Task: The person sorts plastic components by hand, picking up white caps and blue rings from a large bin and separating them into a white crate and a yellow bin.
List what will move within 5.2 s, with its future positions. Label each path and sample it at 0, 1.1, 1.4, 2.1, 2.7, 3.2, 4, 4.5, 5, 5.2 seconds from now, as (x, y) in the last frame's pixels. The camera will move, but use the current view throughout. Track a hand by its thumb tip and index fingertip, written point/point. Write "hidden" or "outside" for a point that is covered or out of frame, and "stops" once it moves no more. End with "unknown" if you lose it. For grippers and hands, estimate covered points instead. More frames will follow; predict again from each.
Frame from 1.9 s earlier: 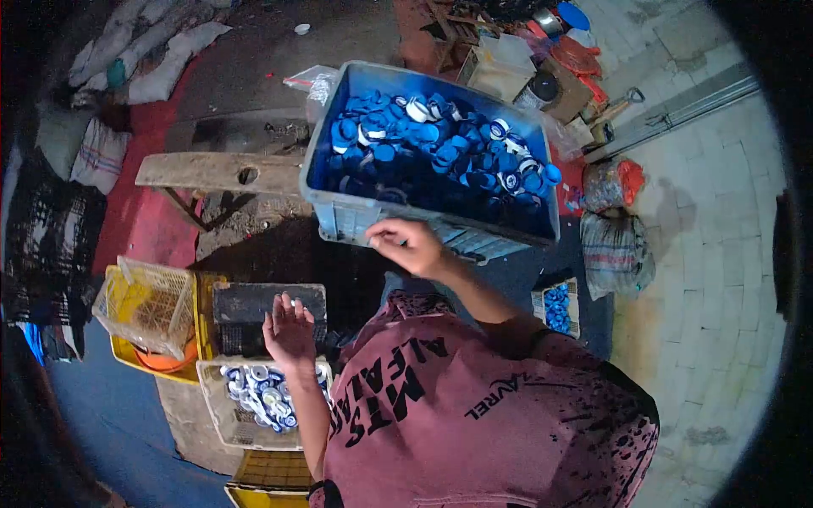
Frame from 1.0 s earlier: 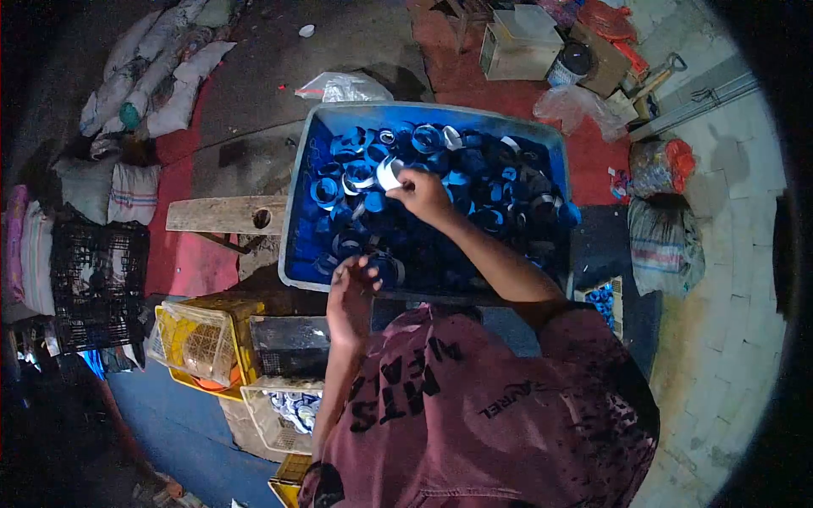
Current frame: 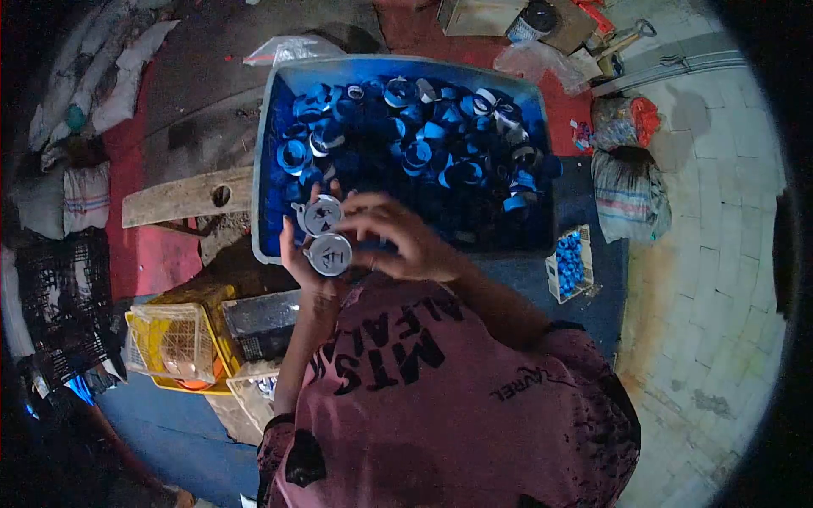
white plastic cap: (330, 254) (298, 258) (304, 254) (320, 264) (320, 376) (330, 447) hidden hidden hidden hidden
white plastic cap with tab: (321, 215) (288, 224) (294, 219) (291, 236) (287, 374) (311, 450) hidden hidden hidden hidden
white plastic cap: hidden (380, 197) (377, 188) (337, 229) (304, 354) (311, 440) hidden hidden hidden hidden
left hand: (281, 220)/(320, 188) (250, 236)/(280, 198) (256, 230)/(289, 193) (265, 251)/(282, 206) (279, 392)/(267, 357) (309, 460)/(298, 444) (310, 467)/(305, 440) (308, 418)/(308, 407) (309, 321)/(319, 304) (324, 294)/(338, 274)
right hand: (355, 251)/(346, 225) (390, 199)/(390, 186) (393, 185)/(389, 180) (354, 218)/(336, 202) (306, 339)/(287, 335) (305, 438)/(298, 433) (302, 439)/(301, 430) (320, 407)/(314, 400) (419, 170)/(422, 142) (414, 173)/(417, 133)

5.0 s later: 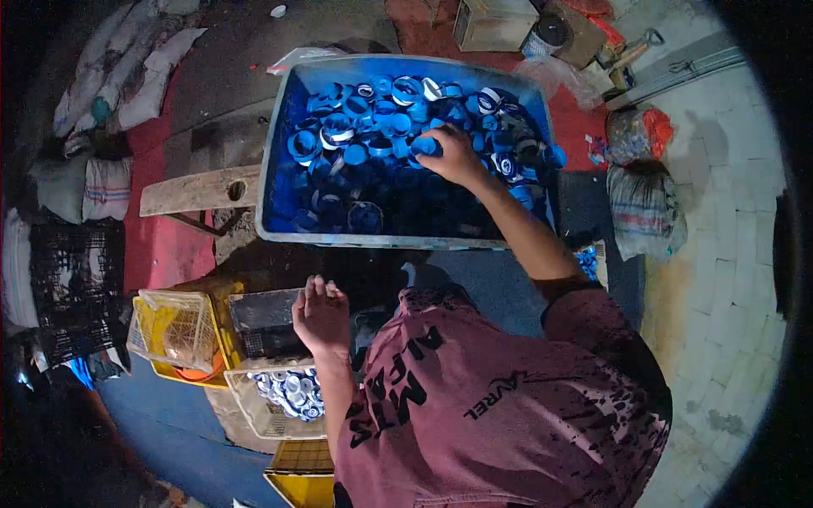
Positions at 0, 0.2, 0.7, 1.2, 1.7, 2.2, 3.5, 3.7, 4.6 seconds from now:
handful of blue rings: (426, 147) (420, 146) (415, 158) (416, 147) (420, 142) (440, 144) (293, 452) (341, 500) (379, 505)
left hand: (299, 294)/(311, 279) (313, 265)/(329, 247) (322, 234)/(336, 220) (331, 217)/(343, 208) (360, 203)/(369, 199) (380, 171)/(381, 161) (294, 463)/(283, 450) (343, 507)/(334, 499) outside/(376, 504)
right hand: (418, 161)/(422, 135) (417, 168)/(422, 132) (417, 180)/(417, 145) (418, 170)/(418, 145) (430, 162)/(423, 146) (448, 156)/(443, 137) (307, 455)/(265, 437) (349, 503)/(318, 498) outside/(357, 498)

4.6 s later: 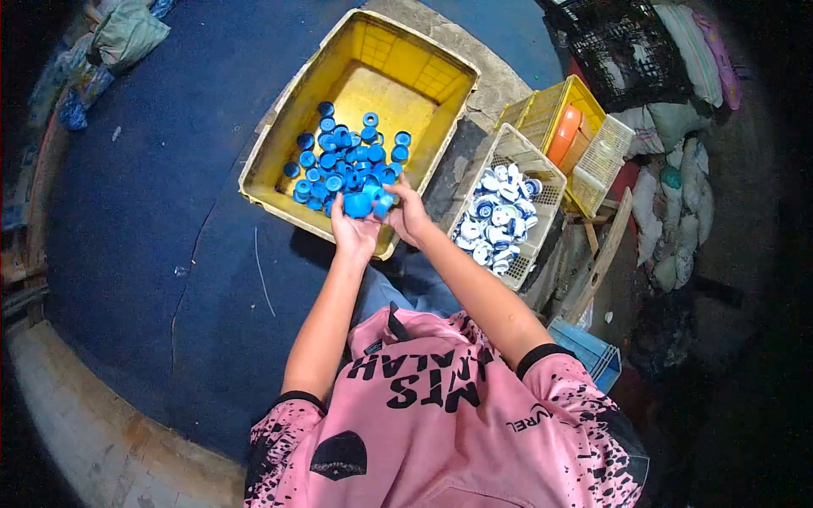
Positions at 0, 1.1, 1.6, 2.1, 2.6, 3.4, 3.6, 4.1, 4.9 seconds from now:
handful of blue rings: hidden hidden (590, 401) (584, 388) (588, 396) (606, 401) (612, 398) (616, 389) (603, 244)
left hand: (338, 193)/(358, 187) (561, 272)/(563, 281) (609, 367)/(605, 374) (607, 378)/(601, 382) (608, 377)/(602, 381) (616, 388)/(611, 392) (621, 384)/(616, 388) (626, 373)/(621, 376) (602, 222)/(604, 220)
right hand: (386, 187)/(394, 173) (595, 356)/(597, 351) (584, 400)/(594, 399) (570, 389)/(579, 382) (581, 394)/(586, 396) (601, 403)/(609, 406) (610, 401)/(613, 403) (616, 403)/(617, 394) (615, 261)/(613, 235)

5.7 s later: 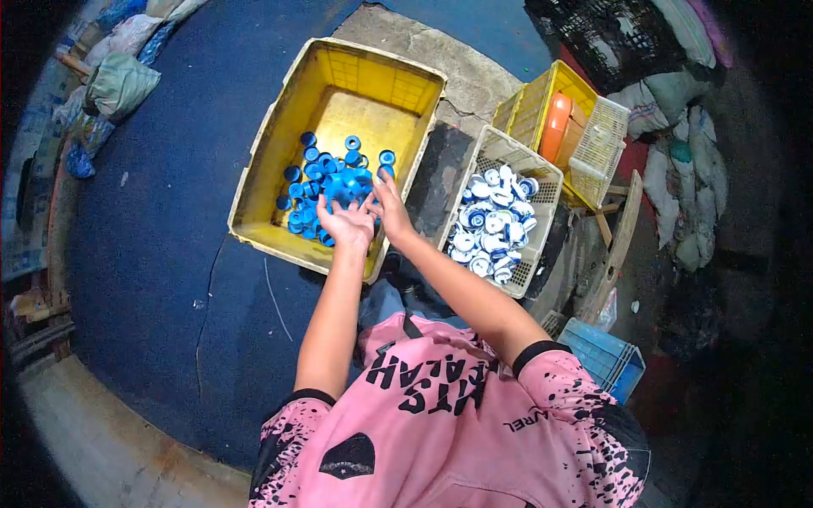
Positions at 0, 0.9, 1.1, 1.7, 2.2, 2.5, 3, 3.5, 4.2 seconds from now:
handful of blue rings: hidden hidden hidden hidden hidden (589, 383) (584, 391) (595, 408) (624, 405)
left hand: (320, 194)/(339, 190) (580, 303)/(582, 308) (591, 345)/(591, 350) (613, 386)/(613, 391) (613, 393)/(612, 395) (614, 395)/(611, 397) (611, 393)/(609, 396) (615, 398)/(612, 398) (635, 393)/(632, 391)
right hand: (379, 180)/(380, 173) (607, 374)/(609, 368) (612, 398)/(612, 396) (581, 391)/(593, 384) (583, 390)/(596, 379) (584, 389)/(592, 377) (581, 393)/(587, 387) (596, 409)/(603, 405) (620, 408)/(632, 404)

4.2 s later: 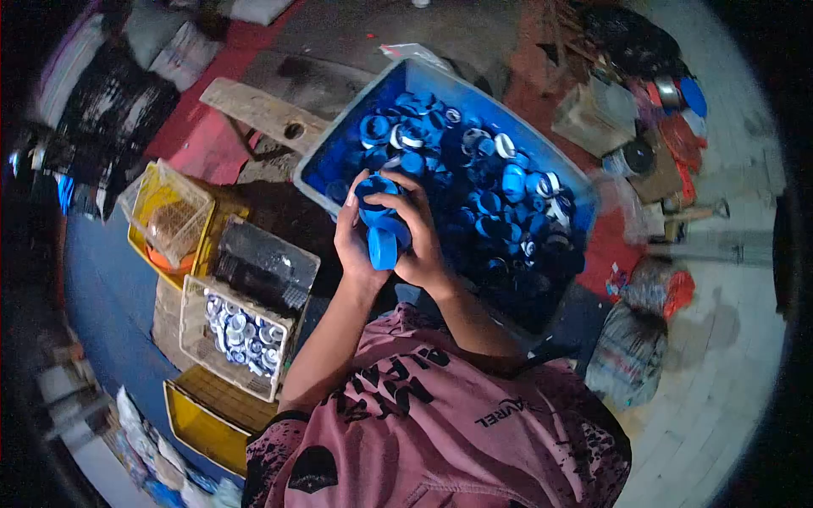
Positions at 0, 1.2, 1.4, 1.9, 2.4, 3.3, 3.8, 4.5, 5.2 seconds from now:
handful of blue rings: (382, 220) (196, 464) (208, 472) (223, 472) hidden hidden hidden hidden hidden
handful of blue rings: hidden hidden hidden hidden hidden hidden hidden (455, 174) (460, 153)
left hand: (343, 196)/(366, 173) (193, 465)/(187, 454) (202, 475)/(198, 468) (231, 481)/(225, 463) (221, 468)/(216, 447) (273, 237)/(290, 232) (304, 202)/(324, 196) (329, 204)/(350, 198) (428, 158)/(425, 149)
right hand: (382, 242)/(373, 201) (188, 468)/(186, 461) (194, 469)/(197, 467) (194, 467)/(205, 451) (196, 443)/(207, 445) (442, 182)/(450, 167) (441, 189)/(435, 169) (452, 187)/(452, 173) (480, 132)/(476, 123)

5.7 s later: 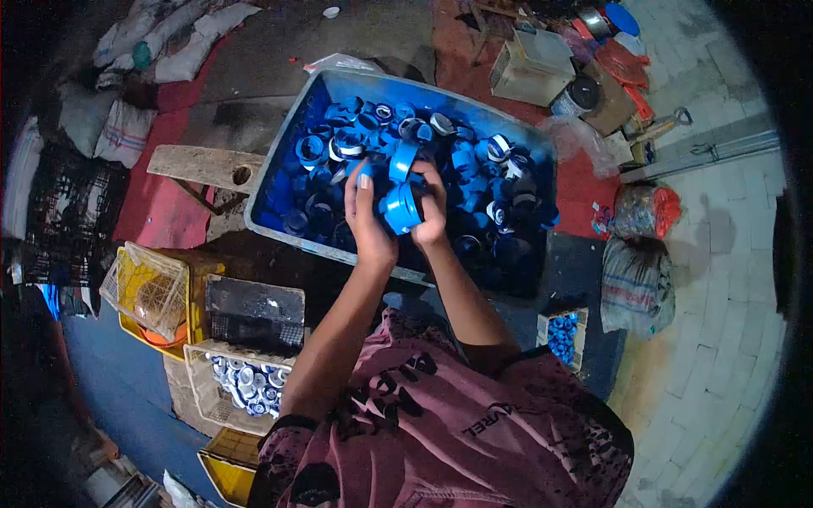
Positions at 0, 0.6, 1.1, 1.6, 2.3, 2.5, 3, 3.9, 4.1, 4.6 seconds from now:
handful of blue rings: (401, 188) (357, 204) (261, 327) (237, 484) outside outside hidden hidden hidden hidden
left hand: (362, 179)/(368, 160) (316, 198)/(326, 170) (223, 336)/(227, 297) (230, 492)/(224, 478) outside outside outside (308, 268)/(331, 256) (343, 245)/(361, 228) (358, 239)/(365, 231)
right hand: (417, 194)/(406, 170) (373, 209)/(353, 191) (263, 328)/(252, 309) (233, 486)/(218, 475) outside/(269, 505) outside (260, 500)/(264, 496) (422, 209)/(415, 204) (427, 175)/(431, 161) (411, 128)/(407, 99)

